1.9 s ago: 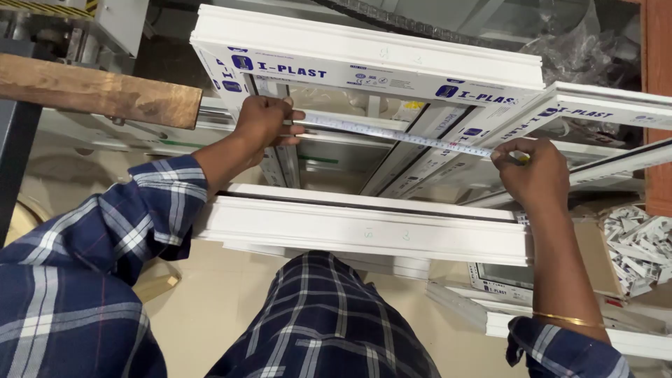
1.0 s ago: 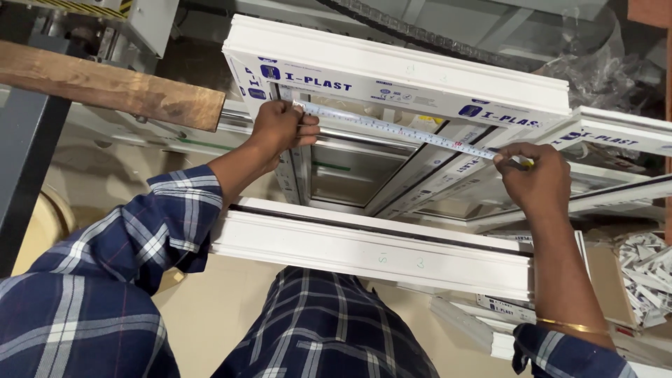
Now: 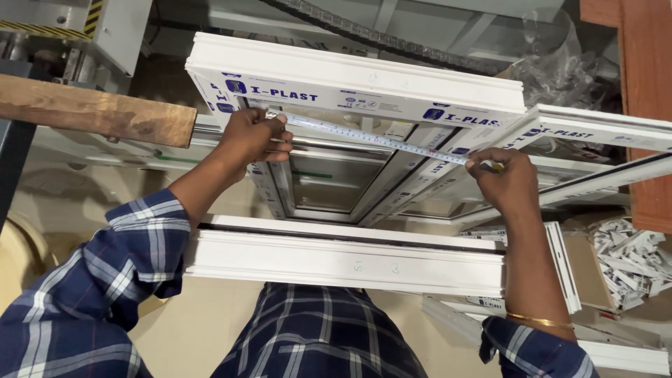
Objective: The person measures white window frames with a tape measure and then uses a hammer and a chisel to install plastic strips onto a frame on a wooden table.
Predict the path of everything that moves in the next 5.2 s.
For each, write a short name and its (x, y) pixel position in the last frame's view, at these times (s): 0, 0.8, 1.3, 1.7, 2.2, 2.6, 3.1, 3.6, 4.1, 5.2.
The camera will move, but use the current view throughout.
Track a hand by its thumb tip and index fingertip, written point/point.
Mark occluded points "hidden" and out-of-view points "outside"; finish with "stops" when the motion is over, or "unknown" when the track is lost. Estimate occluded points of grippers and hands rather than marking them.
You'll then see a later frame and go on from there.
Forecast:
tape measure: (488, 167) (454, 163) (443, 174) (451, 168) (497, 167) (497, 169) (505, 174) (504, 169) stops
left hand: (282, 116)/(283, 127) (382, 195)/(381, 144) (390, 166)/(391, 165) (363, 162)/(366, 162) (263, 166)/(271, 150) (266, 127)/(268, 125) (270, 120)/(276, 125) (271, 115)/(280, 127) stops
right hand: (467, 165)/(473, 158) (429, 165)/(432, 156) (417, 174)/(418, 164) (424, 166)/(429, 159) (475, 161)/(483, 158) (479, 165)/(487, 160) (490, 169)/(500, 165) stops

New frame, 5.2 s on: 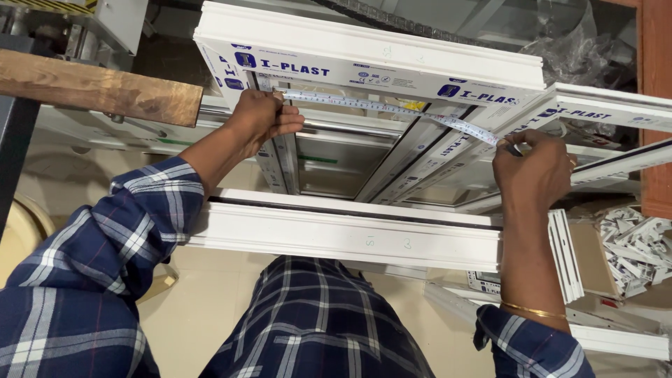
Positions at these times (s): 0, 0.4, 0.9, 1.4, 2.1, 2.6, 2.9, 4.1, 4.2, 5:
tape measure: (514, 149) (519, 145) (609, 207) (656, 268) (615, 276) (668, 320) (631, 323) outside outside outside
large white window frame: (346, 232) (346, 232) (355, 185) (380, 178) (357, 189) (353, 152) (348, 151) stops
left hand: (277, 94)/(287, 106) (287, 105)/(298, 113) (359, 145)/(356, 148) (414, 160)/(414, 148) (441, 187)/(432, 178) (458, 157)/(449, 152) (532, 225)/(530, 195) (528, 141)/(519, 138) (529, 137)/(519, 134) (532, 130)/(522, 130)
right hand: (504, 146)/(511, 141) (507, 141)/(512, 134) (572, 194)/(580, 186) (614, 234)/(625, 228) (596, 264)/(596, 255) (651, 302)/(652, 297) (618, 308)/(617, 302) outside outside outside

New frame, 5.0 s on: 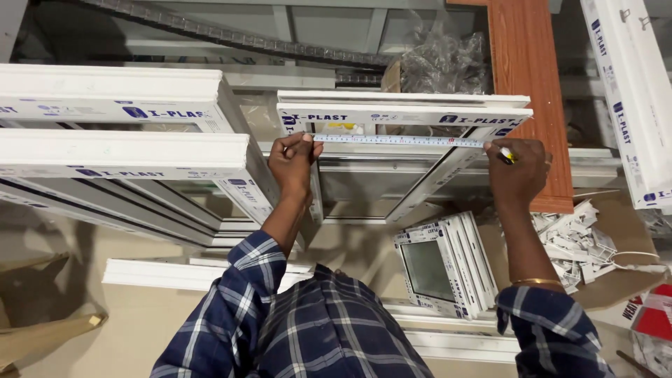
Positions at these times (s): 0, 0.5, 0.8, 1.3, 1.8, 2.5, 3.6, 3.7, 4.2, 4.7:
tape measure: (505, 155) (499, 155) (477, 194) (264, 278) (151, 267) (166, 240) (191, 212) stops
left hand: (307, 135)/(303, 137) (308, 136)/(303, 136) (314, 195)/(314, 183) (200, 291)/(208, 276) (113, 271)/(117, 266) (21, 218)/(22, 216) (8, 195)/(8, 193) (8, 195)/(7, 191) (8, 195)/(7, 192) (14, 195)/(10, 190)
right hand: (486, 149)/(495, 146) (486, 149)/(496, 150) (470, 192)/(481, 188) (260, 280)/(272, 273) (137, 266)/(152, 260) (170, 230)/(176, 225) (220, 199)/(221, 199) (220, 200)/(219, 198) (231, 198)/(230, 199) (230, 196)/(233, 198)

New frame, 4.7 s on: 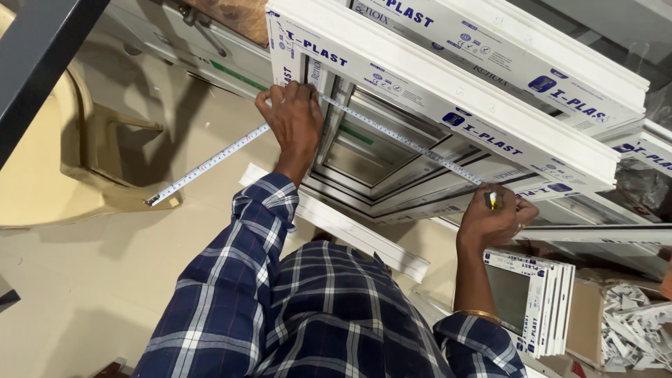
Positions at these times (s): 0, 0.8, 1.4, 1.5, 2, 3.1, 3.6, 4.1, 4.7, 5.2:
tape measure: (492, 200) (434, 251) (484, 305) (497, 321) (551, 349) (582, 207) (587, 158) (585, 160) (577, 174) (555, 161)
large white window frame: (422, 124) (422, 124) (423, 117) (420, 116) (398, 158) (405, 180) stops
left hand: (314, 97)/(313, 91) (369, 198)/(371, 202) (456, 23)/(447, 24) (440, 37)/(429, 46) (427, 78)/(384, 109) (398, 66)/(378, 24) (445, 109)/(460, 75) (407, 82)/(420, 76) (418, 73)/(428, 70) (416, 75)/(430, 70)
right hand: (488, 188)/(493, 192) (422, 241)/(421, 237) (485, 292)/(482, 287) (497, 305)/(496, 300) (547, 329)/(549, 323) (567, 192)/(575, 191) (556, 152)/(566, 153) (553, 149)/(565, 151) (559, 172)/(561, 164) (534, 158)/(546, 156)

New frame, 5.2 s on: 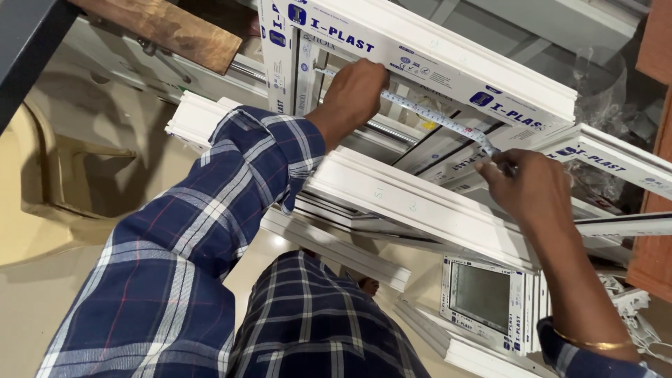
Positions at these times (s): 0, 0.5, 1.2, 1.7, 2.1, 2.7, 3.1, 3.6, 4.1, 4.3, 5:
tape measure: (502, 166) (481, 168) (479, 173) (480, 173) (481, 174) (482, 173) (481, 173) (481, 172) (479, 171) (480, 170) (481, 166)
left hand: (369, 92)/(382, 87) (369, 90)/(378, 86) (364, 88)/(375, 87) (366, 89)/(377, 86) (366, 88)/(379, 85) (364, 91)/(379, 86) (365, 90)/(377, 89) (363, 90)/(377, 86) (378, 79)/(382, 80) (377, 79)/(383, 77) (368, 84)/(375, 86)
right hand: (482, 165)/(494, 162) (458, 159)/(482, 157) (460, 161)/(482, 154) (461, 161)/(483, 156) (462, 161)/(485, 154) (461, 159)/(484, 153) (460, 160)/(484, 153) (460, 160)/(484, 153) (458, 161)/(483, 154) (461, 161)/(488, 152) (466, 168)/(479, 157)

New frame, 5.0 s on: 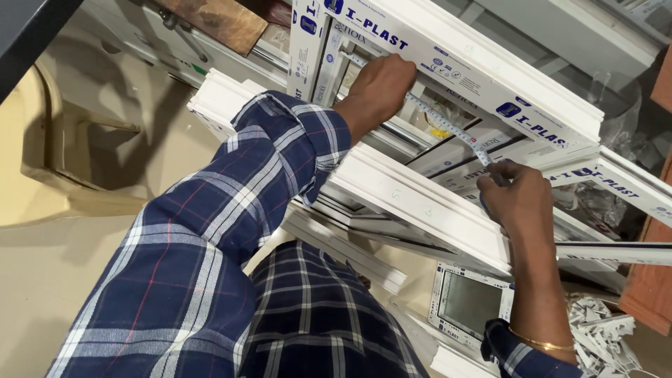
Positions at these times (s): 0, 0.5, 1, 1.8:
tape measure: (498, 177) (508, 178) (555, 209) (642, 352)
left hand: (393, 83)/(400, 85) (392, 90)/(400, 85) (449, 123)/(450, 117) unknown
right hand: (483, 178)/(496, 168) (502, 176)/(494, 170) (542, 205)/(542, 194) (638, 355)/(625, 362)

